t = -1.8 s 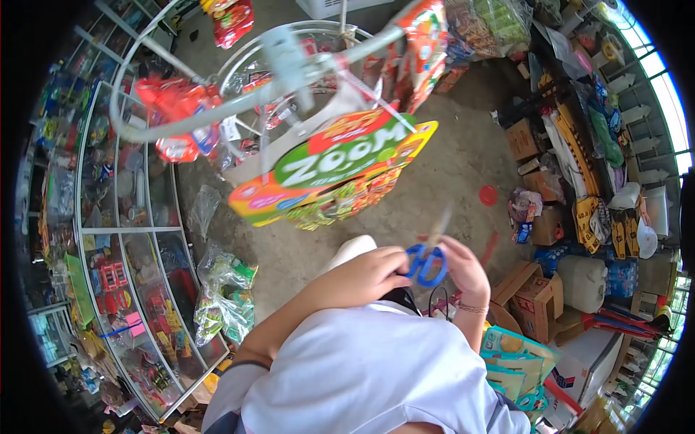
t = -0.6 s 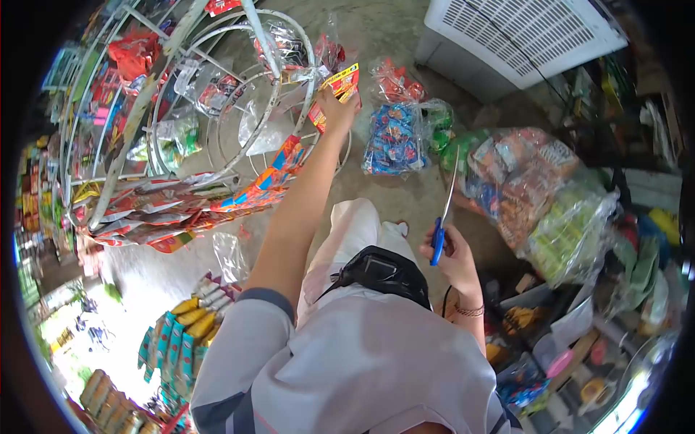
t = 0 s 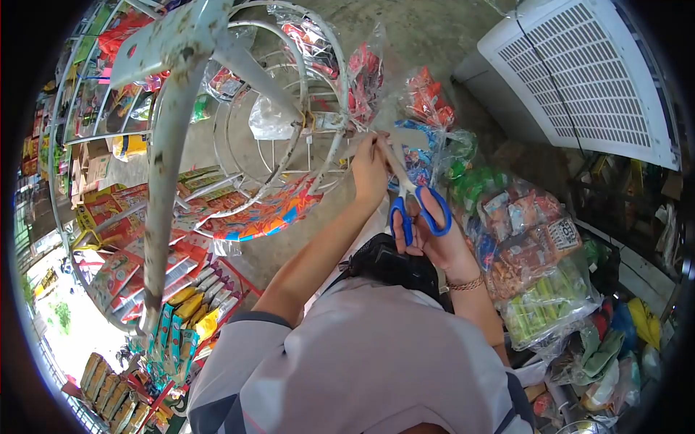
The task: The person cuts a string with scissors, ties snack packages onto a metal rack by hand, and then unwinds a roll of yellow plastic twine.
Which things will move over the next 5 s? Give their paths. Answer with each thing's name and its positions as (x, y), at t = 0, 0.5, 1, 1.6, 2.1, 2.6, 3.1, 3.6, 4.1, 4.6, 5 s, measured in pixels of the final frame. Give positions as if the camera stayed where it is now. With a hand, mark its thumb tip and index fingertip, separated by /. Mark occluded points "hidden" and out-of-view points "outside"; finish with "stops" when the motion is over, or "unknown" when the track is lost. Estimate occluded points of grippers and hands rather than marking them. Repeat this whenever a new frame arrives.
blue-handled scissors: (412, 195) (358, 166) (353, 163) (365, 164) (369, 175) (501, 209) hidden hidden hidden hidden hidden
red snack pack strip with yellow header: (404, 139) (391, 130) (387, 161) hidden hidden (417, 219) (456, 251) (438, 278) (417, 334) (369, 383) (288, 410)
left hand: (382, 142)/(382, 137) (381, 148)/(381, 131) (382, 165)/(382, 151) (391, 174)/(391, 164) (397, 182)/(398, 175) (411, 210)/(413, 203) (438, 242)/(429, 230) (387, 272)/(385, 273) (384, 321)/(381, 319) (350, 368)/(345, 367) (273, 394)/(269, 392)
right hand: (427, 188)/(399, 218) (353, 149)/(349, 189) (354, 142)/(341, 177) (366, 147)/(350, 177) (371, 154)/(365, 177) (501, 214)/(487, 213) unknown

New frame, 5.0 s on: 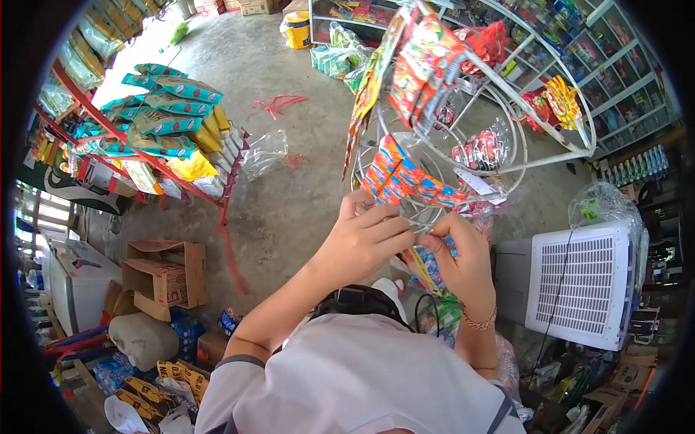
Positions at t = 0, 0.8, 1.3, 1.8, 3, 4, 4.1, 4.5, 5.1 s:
red snack pack strip with yellow header: (418, 264) (332, 79) (350, 29) (359, 6) outside (374, 10) (376, 9) (386, 11) (397, 5)
left hand: (396, 241)/(397, 234) (311, 91)/(309, 85) (339, 35)/(342, 32) outside outside outside outside outside outside/(434, 5)
right hand: (421, 237)/(436, 236) (336, 60)/(337, 62) (373, 4)/(374, 7) (393, 4)/(394, 5) outside (398, 5)/(405, 11) (400, 1)/(405, 7) (425, 14)/(422, 15) (424, 13)/(432, 14)

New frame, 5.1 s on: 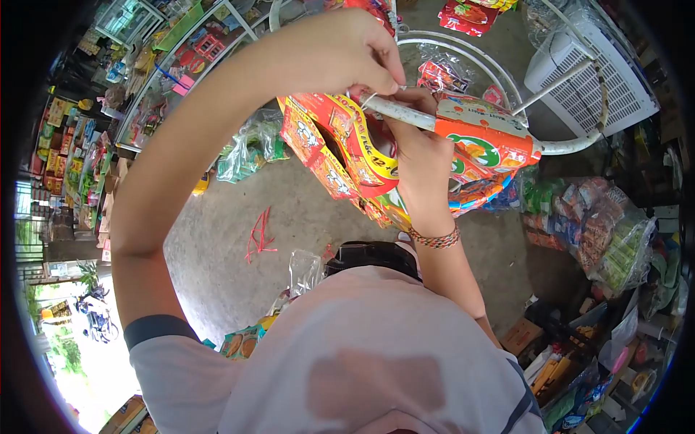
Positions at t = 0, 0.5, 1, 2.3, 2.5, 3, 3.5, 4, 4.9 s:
red snack pack strip with yellow header: (342, 146) (365, 162) (377, 157) (378, 157) (381, 160) (390, 158) (388, 157) (384, 156) (392, 165)
left hand: (400, 86)/(390, 84) (371, 76)/(367, 75) (354, 80)/(349, 65) (358, 77)/(345, 86) (363, 76)/(348, 88) (360, 82)/(353, 78) (348, 69)/(337, 76) (361, 71)/(344, 84) (343, 79)/(332, 83)
right hand: (381, 107)/(382, 92) (468, 78)/(458, 71) (372, 90)/(372, 87) (372, 66)/(365, 60) (372, 61)/(368, 58) (377, 90)/(373, 88) (372, 86)/(373, 76) (374, 90)/(378, 76) (379, 88)/(369, 78)

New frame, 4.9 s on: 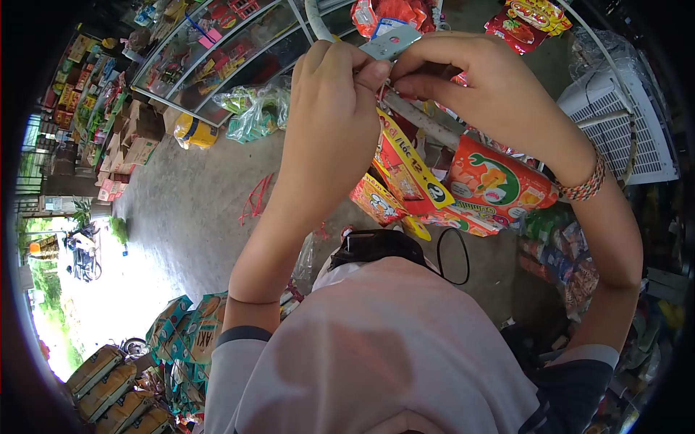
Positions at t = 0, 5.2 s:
red snack pack strip with yellow header: (404, 174) (400, 152)

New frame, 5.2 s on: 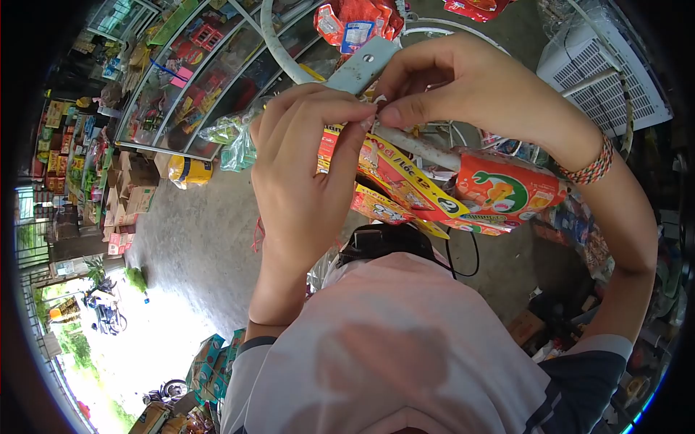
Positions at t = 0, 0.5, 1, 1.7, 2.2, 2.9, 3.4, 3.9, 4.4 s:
red snack pack strip with yellow header: (400, 184) (399, 186) (392, 182) (397, 185) (387, 185) (404, 188) (412, 195) (415, 195) (421, 197)
right hand: (388, 119)/(382, 106) (388, 122)/(390, 108) (393, 130)/(399, 112) (392, 123)/(395, 99) (388, 132)/(398, 107) (416, 113)/(412, 90) (404, 129)/(394, 111) (405, 134)/(394, 112) (409, 153)/(410, 131)

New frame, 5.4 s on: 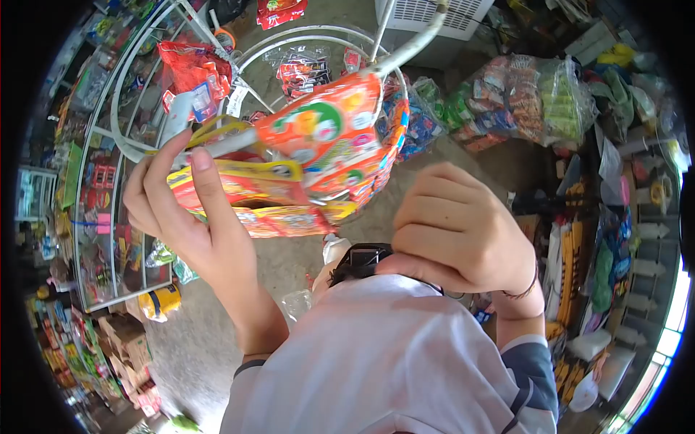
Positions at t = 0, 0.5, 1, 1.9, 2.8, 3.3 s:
round white metal display rack: (299, 98) (342, 102) (341, 62) (325, 53) (305, 85) (309, 96)
left hand: (222, 175)/(214, 171) (435, 50)/(412, 44) (404, 17)/(376, 29) outside outside/(429, 5) outside/(427, 6)
right hand: (391, 257)/(400, 240) (530, 174)/(526, 171) (482, 86)/(480, 87) outside outside outside

